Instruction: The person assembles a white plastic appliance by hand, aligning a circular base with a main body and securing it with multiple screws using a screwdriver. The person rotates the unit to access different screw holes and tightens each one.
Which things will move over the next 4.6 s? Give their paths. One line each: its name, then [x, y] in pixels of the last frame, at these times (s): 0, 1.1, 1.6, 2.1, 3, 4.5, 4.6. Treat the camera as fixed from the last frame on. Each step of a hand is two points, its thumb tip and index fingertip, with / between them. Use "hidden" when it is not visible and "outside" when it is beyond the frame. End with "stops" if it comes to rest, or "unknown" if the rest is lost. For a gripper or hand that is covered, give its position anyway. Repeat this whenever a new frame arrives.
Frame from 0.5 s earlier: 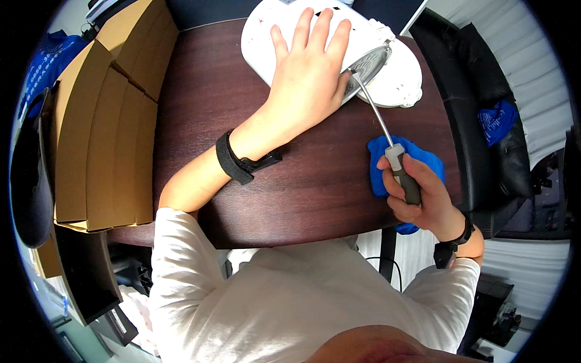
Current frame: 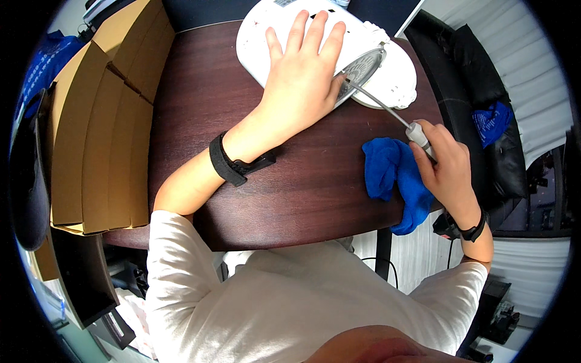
gray-handled screwdriver: [409, 127] [391, 140] [410, 138] [410, 122] [412, 120] [415, 117] [417, 115]
right hand: [414, 144]/[418, 124] [396, 157]/[384, 156] [412, 156]/[409, 145] [415, 141]/[421, 119] [418, 139]/[424, 116] [424, 135]/[428, 112] [426, 134]/[430, 111]

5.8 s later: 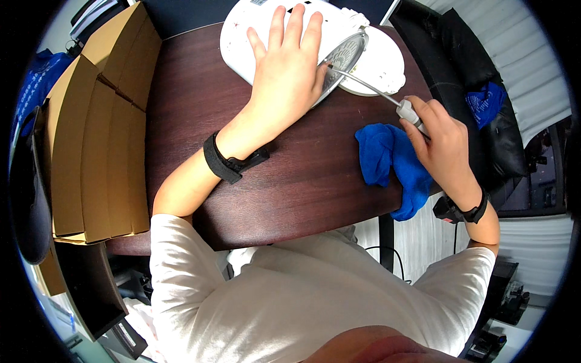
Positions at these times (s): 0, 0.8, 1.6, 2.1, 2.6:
gray-handled screwdriver: [399, 105] [404, 98] [368, 122] [390, 118] [393, 101]
right hand: [406, 122]/[410, 100] [412, 115]/[414, 91] [373, 138]/[362, 135] [393, 135]/[386, 128] [397, 117]/[402, 98]

